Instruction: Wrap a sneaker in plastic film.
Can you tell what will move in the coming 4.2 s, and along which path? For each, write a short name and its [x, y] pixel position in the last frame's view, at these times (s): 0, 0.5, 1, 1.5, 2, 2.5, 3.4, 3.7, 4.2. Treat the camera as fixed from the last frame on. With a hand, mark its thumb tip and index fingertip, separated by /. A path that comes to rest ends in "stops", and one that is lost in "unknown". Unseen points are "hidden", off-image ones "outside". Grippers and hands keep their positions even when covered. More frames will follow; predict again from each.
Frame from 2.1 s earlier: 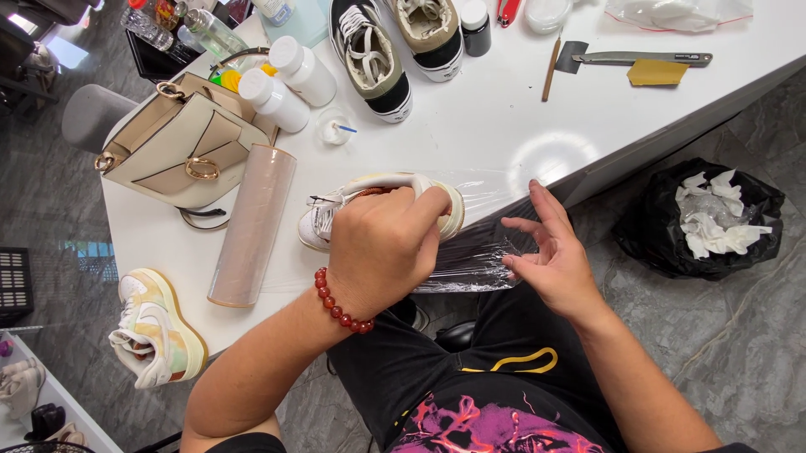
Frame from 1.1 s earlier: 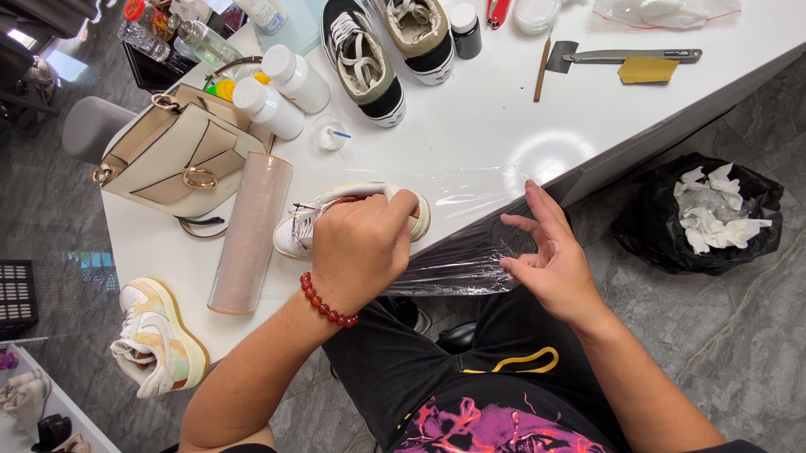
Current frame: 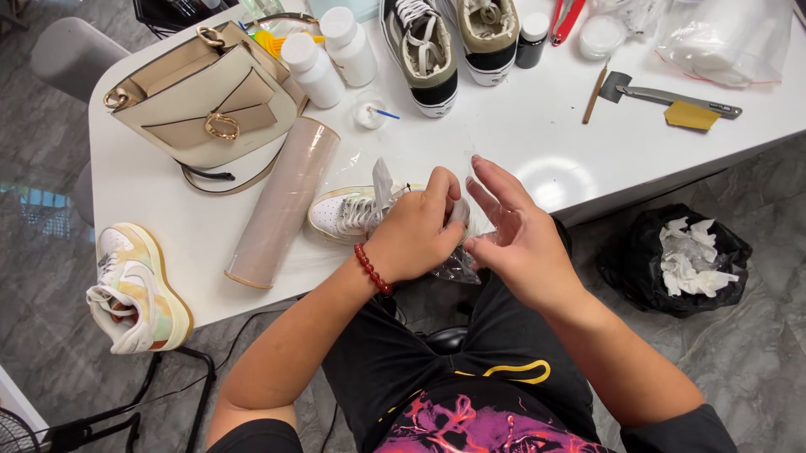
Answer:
white and pastel sneaker: [368, 213] [355, 214] [352, 220] [350, 215] [378, 222] [374, 219] [364, 212] [366, 202] [382, 197]
sheet of clear plastic film: [458, 249] [441, 241] [442, 244] [439, 248] [434, 252] [433, 252] [430, 233] [431, 226] [399, 162]
left hand: [457, 218]/[451, 192] [457, 214]/[449, 199] [448, 206]/[441, 208] [442, 215]/[434, 215] [355, 273]/[346, 272] [424, 269]/[417, 252] [425, 242]/[417, 241] [421, 238]/[422, 225] [428, 239]/[427, 222]
right hand: [470, 248]/[475, 163] [454, 221]/[438, 158] [477, 219]/[459, 191] [462, 239]/[449, 214] [450, 254]/[452, 234] [442, 233]/[452, 234] [435, 230]/[437, 213] [437, 232]/[434, 214] [437, 225]/[440, 208]

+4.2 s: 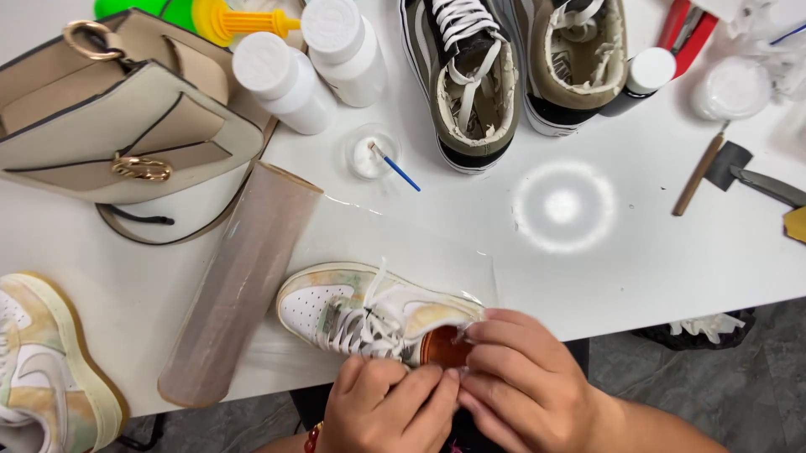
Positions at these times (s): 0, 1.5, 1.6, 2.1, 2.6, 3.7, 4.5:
white and pastel sneaker: [384, 321] [391, 323] [392, 327] [382, 325] [382, 331] [375, 337] [393, 346]
roll of plastic film: [242, 284] [242, 284] [242, 284] [242, 284] [258, 268] [191, 277] [287, 343]
sheet of clear plastic film: [409, 264] [414, 292] [411, 298] [351, 290] [336, 307] [305, 323] [376, 329]
left hand: [446, 393]/[447, 370] [449, 380]/[448, 369] [450, 383]/[449, 373] [449, 401]/[439, 390] [247, 310]/[185, 244] [126, 312]/[194, 284] [215, 408]/[275, 291]
right hand: [465, 391]/[471, 370] [473, 306]/[465, 293] [476, 309]/[457, 286] [465, 404]/[452, 355] [460, 391]/[425, 372] [464, 388]/[421, 379] [458, 382]/[415, 377]

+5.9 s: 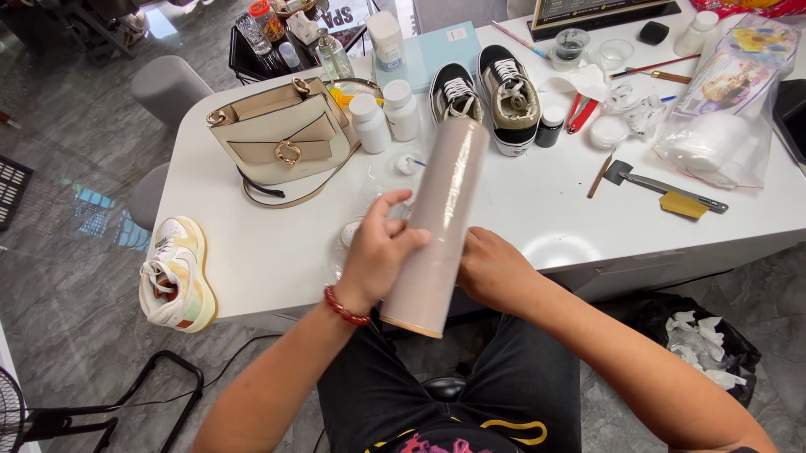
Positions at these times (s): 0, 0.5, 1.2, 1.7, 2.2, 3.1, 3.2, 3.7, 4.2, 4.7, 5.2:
white and pastel sneaker: [353, 235] [365, 233] [390, 234] [394, 238] [400, 223] [389, 195] [389, 195] [389, 195] [407, 179] [425, 219] [439, 207]
roll of plastic film: [436, 226] [445, 236] [459, 236] [491, 252] [478, 282] [482, 278] [477, 270] [498, 272] [541, 267] [576, 234] [602, 212]
sheet of clear plastic film: [371, 201] [390, 199] [378, 241] [394, 237] [414, 236] [419, 236] [421, 232] [415, 289] [467, 256] [472, 246] [493, 226]
left hand: [419, 231]/[412, 194] [452, 287]/[417, 206] [457, 279]/[432, 226] [502, 347]/[457, 260] [450, 358]/[441, 295] [443, 354]/[437, 298] [445, 351]/[439, 296] [467, 256]/[487, 205] [470, 251]/[485, 191] [459, 238]/[446, 218] [462, 214]/[474, 188]
right hand: [456, 274]/[449, 261] [457, 274]/[447, 258] [450, 267]/[466, 224] [450, 263]/[477, 208] [417, 270]/[464, 232] [499, 294]/[499, 276] [521, 303]/[505, 280] [513, 307]/[512, 276] [520, 294]/[527, 274] [543, 254]/[585, 229] [558, 234]/[630, 192]

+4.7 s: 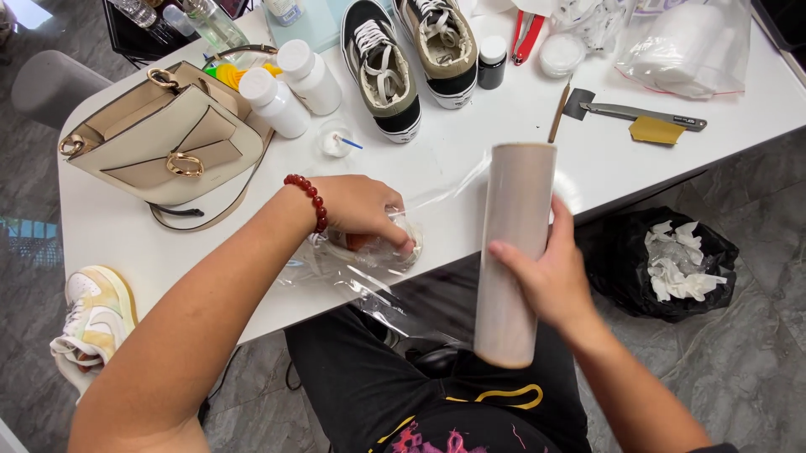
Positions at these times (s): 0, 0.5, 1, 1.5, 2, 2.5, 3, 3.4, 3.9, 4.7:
white and pastel sneaker: [359, 242] [365, 231] [329, 245] [343, 251] [357, 242] [312, 251] stops
roll of plastic film: [515, 254] [541, 224] [535, 203] [511, 196] [488, 210] [493, 200] stops
sheet of clear plastic film: [422, 252] [437, 228] [451, 220] [433, 234] [416, 232] [467, 241] [479, 227] [467, 236] [444, 245] [437, 240]
gray utility knife: [645, 115] [645, 115] [645, 115] [645, 115] [645, 115] [645, 115] [611, 120] [631, 75] [472, 142] [451, 142]
left hand: [402, 253]/[389, 223] [395, 230]/[401, 195] [407, 245]/[418, 219] [273, 221]/[277, 188] [276, 272]/[281, 257] [456, 238]/[459, 200] [461, 247]/[466, 200] [462, 251]/[462, 199] [462, 234]/[439, 183] [435, 229]/[436, 186]
right hand: [500, 244]/[542, 197] [512, 215]/[583, 145] [503, 199]/[560, 112] [495, 191]/[536, 111] [496, 197]/[513, 124] [558, 144]/[556, 121] [624, 136]/[624, 121] [628, 101]/[626, 82] [472, 160]/[480, 163] [455, 158]/[464, 155]

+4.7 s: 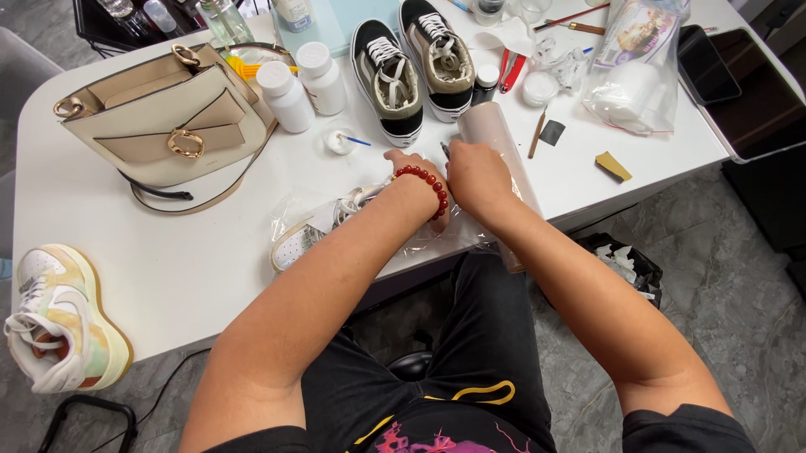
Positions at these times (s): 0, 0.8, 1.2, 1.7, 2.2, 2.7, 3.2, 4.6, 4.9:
roll of plastic film: [501, 176] [501, 176] [501, 176] [501, 176] [488, 196] [579, 179] [762, 115] [531, 94] [531, 94]
sheet of clear plastic film: [428, 239] [412, 237] [422, 239] [424, 241] [430, 242] [429, 238] [423, 233] [394, 236] [394, 236]
gray utility knife: [446, 151] [462, 212] [488, 252] [518, 289] [512, 198] [624, 196] [799, 179] [565, 146] [594, 168]
left hand: [429, 227]/[429, 190] [429, 231]/[423, 203] [430, 231]/[422, 199] [431, 234]/[424, 200] [422, 233]/[417, 203] [451, 241]/[440, 192] [431, 242]/[429, 195] [488, 339]/[510, 301] [249, 323]/[234, 303]
right hand: [450, 165]/[457, 163] [473, 224]/[478, 224] [501, 276]/[501, 272] [532, 315]/[525, 304] [490, 222]/[528, 210] [566, 208]/[601, 221] [713, 176]/[752, 196] [572, 167]/[580, 153] [511, 192]/[513, 173]

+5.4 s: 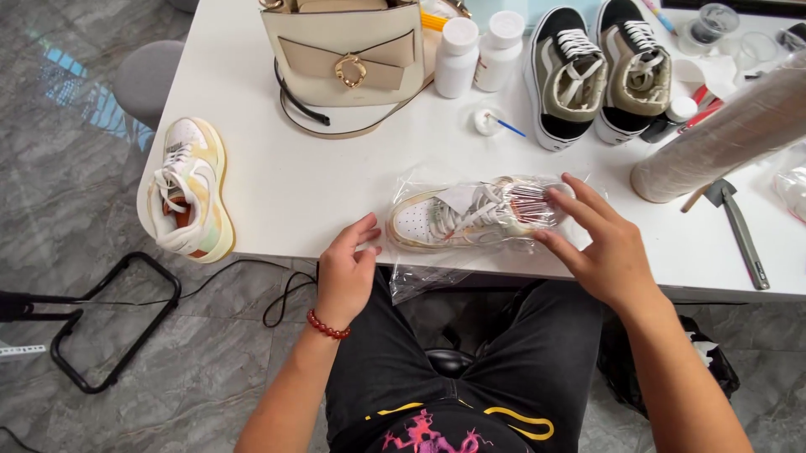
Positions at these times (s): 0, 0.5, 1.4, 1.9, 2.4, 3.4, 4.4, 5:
white and pastel sneaker: [476, 214] [471, 209] [472, 199] [456, 197] [475, 195] [463, 186] [488, 224] [479, 206]
sheet of clear plastic film: [485, 224] [489, 224] [501, 219] [498, 219] [504, 217] [506, 224] [507, 233] [503, 233]
left hand: [372, 246]/[373, 216] [403, 263]/[402, 251] [418, 237]/[411, 236] [418, 232]/[413, 228] [422, 219]/[423, 198] [417, 182]/[413, 176] [414, 179]/[413, 154] [425, 190]/[428, 185]
right hand: [537, 238]/[553, 191] [546, 235]/[554, 193] [468, 273]/[480, 231] [450, 239]/[461, 237] [452, 234]/[463, 234] [460, 250]/[465, 246] [490, 304]/[472, 301] [474, 283]/[462, 283]

